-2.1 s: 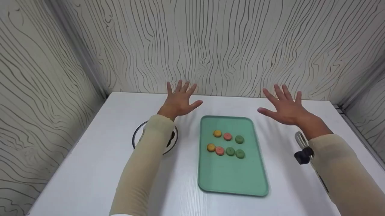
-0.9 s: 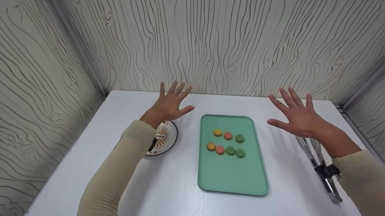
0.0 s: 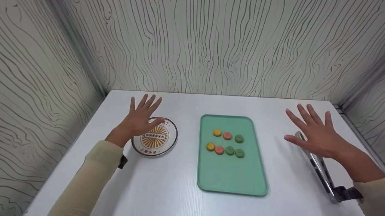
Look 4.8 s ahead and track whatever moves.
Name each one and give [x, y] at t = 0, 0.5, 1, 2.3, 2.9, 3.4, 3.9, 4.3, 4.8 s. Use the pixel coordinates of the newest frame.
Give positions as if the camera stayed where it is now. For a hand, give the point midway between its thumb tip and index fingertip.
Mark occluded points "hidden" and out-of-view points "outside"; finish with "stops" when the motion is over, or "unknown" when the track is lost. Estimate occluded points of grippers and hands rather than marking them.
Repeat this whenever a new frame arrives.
metal tongs: [320, 167] [320, 167] [320, 167] [317, 164] [316, 162] [315, 158] [315, 156] [314, 152] [308, 146]
left hand: [167, 114] [155, 121] [150, 131] unknown
right hand: [292, 129] [299, 138] [309, 148] [320, 165] [317, 167] [320, 165] [320, 164] [319, 163] [317, 157]

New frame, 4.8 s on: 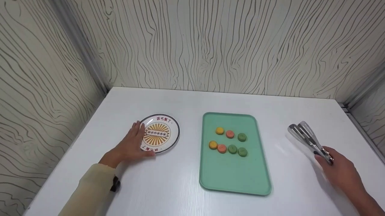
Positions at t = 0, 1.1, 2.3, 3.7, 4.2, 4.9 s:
metal tongs: [315, 146] [286, 146] [267, 156] [265, 156] stops
right hand: [321, 157] [295, 157] [278, 167] [276, 165] stops

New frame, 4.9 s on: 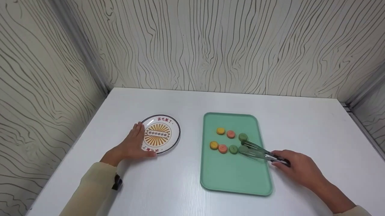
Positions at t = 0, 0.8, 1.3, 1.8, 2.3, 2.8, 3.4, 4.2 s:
metal tongs: [265, 155] [266, 155] [266, 153] [262, 142] [253, 130] [235, 123] [212, 124] [189, 121]
green macaron: [243, 149] [243, 149] [244, 147] [240, 138] [231, 125] [215, 119] [194, 121] [171, 118]
right hand: [276, 164] [277, 164] [278, 162] [274, 153] [265, 140] [247, 133] [224, 135] [201, 130]

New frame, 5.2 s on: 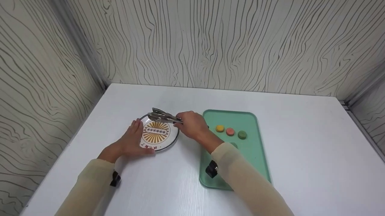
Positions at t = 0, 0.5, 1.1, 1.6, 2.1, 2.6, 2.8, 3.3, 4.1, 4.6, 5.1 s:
metal tongs: [169, 118] [169, 121] [166, 123] [166, 124] [169, 120] [174, 117] [176, 117] [179, 119] [193, 120] [206, 128] [221, 135]
right hand: [180, 128] [180, 130] [177, 132] [176, 133] [179, 128] [184, 125] [186, 125] [189, 128] [206, 130] [218, 137] [232, 144]

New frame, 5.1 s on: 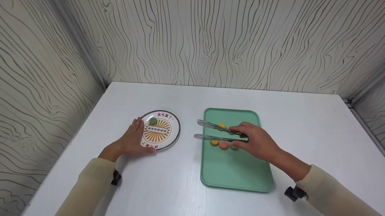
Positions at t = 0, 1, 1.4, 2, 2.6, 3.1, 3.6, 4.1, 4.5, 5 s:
metal tongs: [223, 134] [243, 140] [250, 143] [259, 140] [265, 138] [264, 138] stops
right hand: [234, 142] [255, 150] [260, 153] [269, 150] [274, 148] [273, 148] stops

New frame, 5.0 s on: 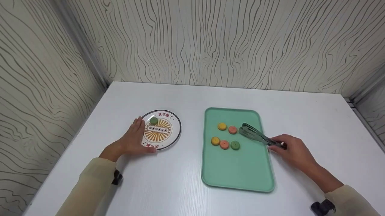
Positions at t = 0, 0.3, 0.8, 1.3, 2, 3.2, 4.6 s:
metal tongs: [263, 139] [262, 138] [261, 137] [261, 137] [262, 135] [250, 122] [219, 114]
green macaron: [245, 131] [244, 131] [243, 130] [243, 130] [243, 128] [231, 116] [202, 110]
right hand: [273, 150] [273, 149] [271, 148] [271, 148] [273, 147] [261, 135] [231, 125]

